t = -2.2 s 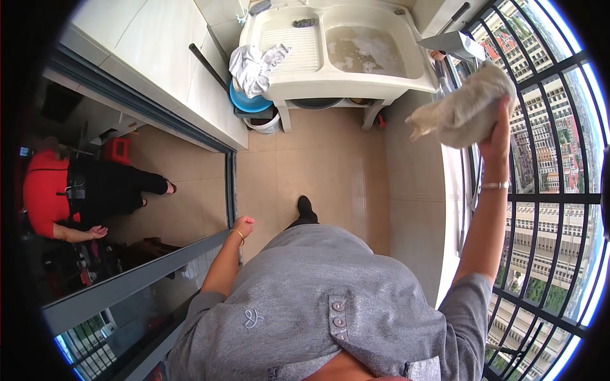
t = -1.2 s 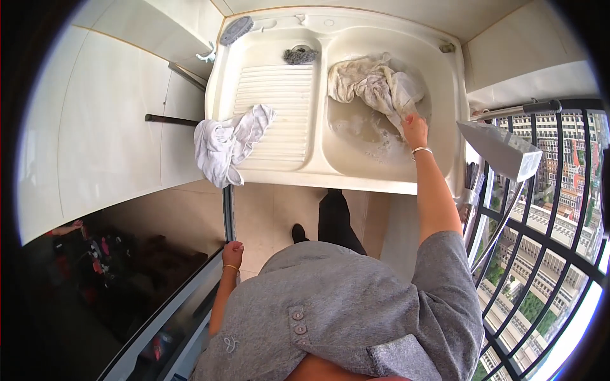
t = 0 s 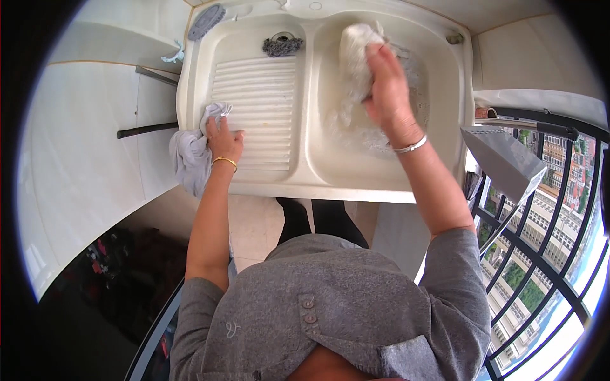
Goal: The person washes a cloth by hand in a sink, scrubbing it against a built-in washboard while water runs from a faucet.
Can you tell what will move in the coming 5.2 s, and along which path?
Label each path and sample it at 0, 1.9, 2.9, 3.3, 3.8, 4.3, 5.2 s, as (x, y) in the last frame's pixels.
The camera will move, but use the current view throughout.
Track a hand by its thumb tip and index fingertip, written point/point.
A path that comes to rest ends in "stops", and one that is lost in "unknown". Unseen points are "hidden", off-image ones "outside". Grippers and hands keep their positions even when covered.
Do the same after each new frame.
beige wash cloth: (356, 65) (384, 74) (281, 96) (281, 95) (281, 84) (283, 100) (276, 104)
steel wool scrubber: (282, 45) (282, 45) (278, 42) (305, 2) stops
left hand: (240, 133)/(221, 117) (271, 129)/(252, 100) (263, 126)/(250, 102) (267, 89)/(264, 87) (271, 78)/(266, 74) (269, 89)/(264, 84) (267, 97)/(260, 94)
right hand: (370, 47)/(357, 49) (391, 64)/(388, 55) (294, 36)/(288, 35) (283, 68)/(289, 59) (282, 77)/(281, 66) (277, 93)/(279, 84) (276, 98)/(280, 96)

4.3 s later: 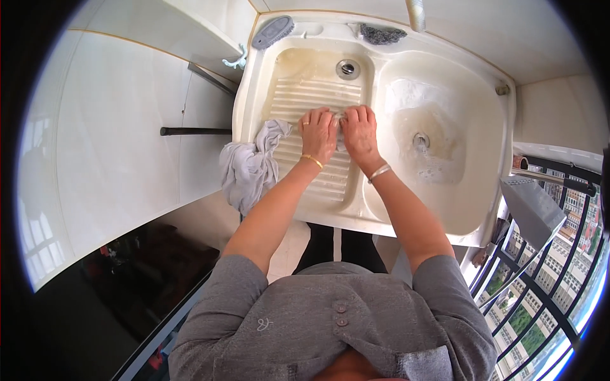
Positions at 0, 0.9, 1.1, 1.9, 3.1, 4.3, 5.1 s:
beige wash cloth: (339, 129) (333, 130) (333, 155) (332, 126) (469, 121) (391, 115) (391, 115)
left hand: (331, 116)/(326, 110) (327, 124)/(319, 119) (327, 146)/(323, 142) (330, 124)/(333, 125) (354, 144)/(353, 151) (325, 228)/(329, 193) (314, 217)/(329, 195)
right hand: (338, 121)/(340, 113) (338, 127)/(341, 126) (344, 158)/(339, 156) (344, 115)/(340, 116) (543, 114)/(542, 111) (439, 107)/(439, 101) (408, 153)/(411, 135)

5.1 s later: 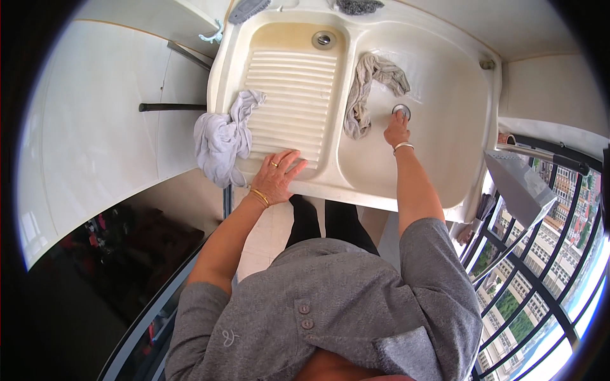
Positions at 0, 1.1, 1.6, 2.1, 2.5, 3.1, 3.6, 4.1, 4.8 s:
beige wash cloth: (367, 84) (367, 84) (367, 84) (367, 84) (367, 84) (367, 84) (371, 81) (415, 82) (380, 97)
left hand: (290, 188)/(305, 164) (303, 178)/(314, 156) (307, 174)/(314, 156) (302, 183)/(313, 160) (302, 182)/(312, 162) (306, 196)/(307, 162) (306, 194)/(301, 161) (311, 194)/(306, 160) (314, 194)/(306, 162)
right hand: (389, 130)/(393, 113) outside outside outside outside (362, 129)/(359, 131) (350, 123)/(356, 114) (423, 70)/(417, 63) (369, 55)/(366, 56)

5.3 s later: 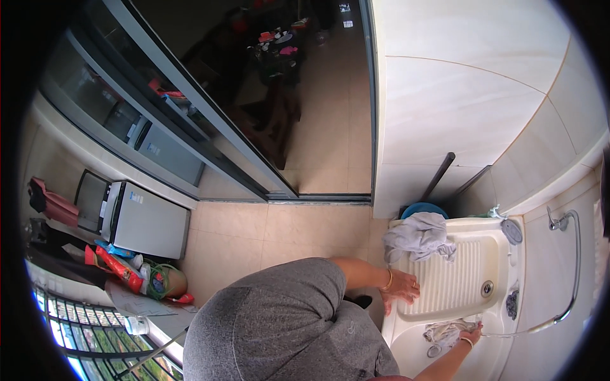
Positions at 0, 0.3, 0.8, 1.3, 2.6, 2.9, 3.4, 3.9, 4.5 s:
beige wash cloth: (450, 331) (443, 339) (441, 340) (441, 340) (447, 330) (438, 340) (439, 335) (437, 330) (446, 336)
left hand: (382, 313)/(408, 302) (388, 312)/(408, 302) (481, 317)/(476, 324) (494, 329)/(489, 333) (441, 336)/(441, 320) (444, 332)/(448, 325) (442, 323)/(450, 313) (443, 318)/(448, 310) (454, 325)/(460, 318)
right hand: (480, 323)/(477, 318) (445, 334)/(447, 332) (414, 346)/(416, 345) (431, 348)/(429, 346) (426, 328)/(429, 325) (420, 349)/(427, 343) (427, 353)/(427, 353) (438, 367)/(440, 364) (439, 358)/(441, 357)

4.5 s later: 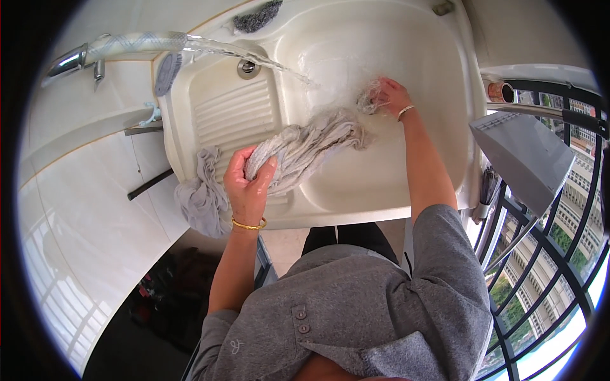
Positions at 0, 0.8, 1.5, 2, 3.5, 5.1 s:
beige wash cloth: (303, 148) (283, 157) (333, 81) (318, 118) (254, 113) (265, 149)
left hand: (270, 158)/(260, 148) (277, 172)/(263, 155) (307, 131)/(298, 106) (302, 156)/(278, 124) (247, 116)/(244, 115) (252, 144)/(246, 137)
right hand: (390, 81)/(388, 77) (341, 96)/(341, 88) (313, 95)/(326, 70) (297, 111)/(299, 94) (253, 117)/(255, 110) (271, 148)/(268, 148)

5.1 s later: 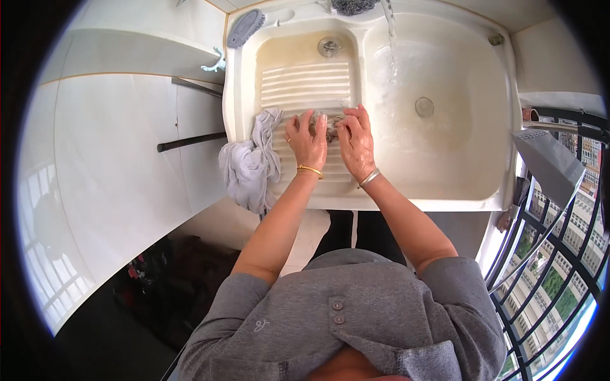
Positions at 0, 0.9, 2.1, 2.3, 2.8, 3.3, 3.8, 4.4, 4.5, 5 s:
beige wash cloth: (329, 129) (330, 116) (335, 116) (338, 114) (333, 118) (389, 128) (449, 68) (412, 78) (416, 83) (408, 82)
left hand: (319, 121)/(310, 113) (315, 109)/(317, 110) (316, 108)/(318, 109) (320, 106)/(322, 108) (319, 117)/(317, 117) (298, 114)/(291, 122) (330, 159)/(326, 136) (329, 162)/(323, 138) (331, 160)/(326, 135) (328, 162)/(322, 137)
right hand: (343, 125)/(340, 124) (368, 94)/(367, 90) (421, 108)/(426, 104) (423, 109)/(430, 103) (349, 129)/(342, 109) (430, 112)/(434, 118) (418, 113)/(419, 73) (393, 101)/(395, 91) (418, 76)/(417, 70) (441, 41)/(432, 39)

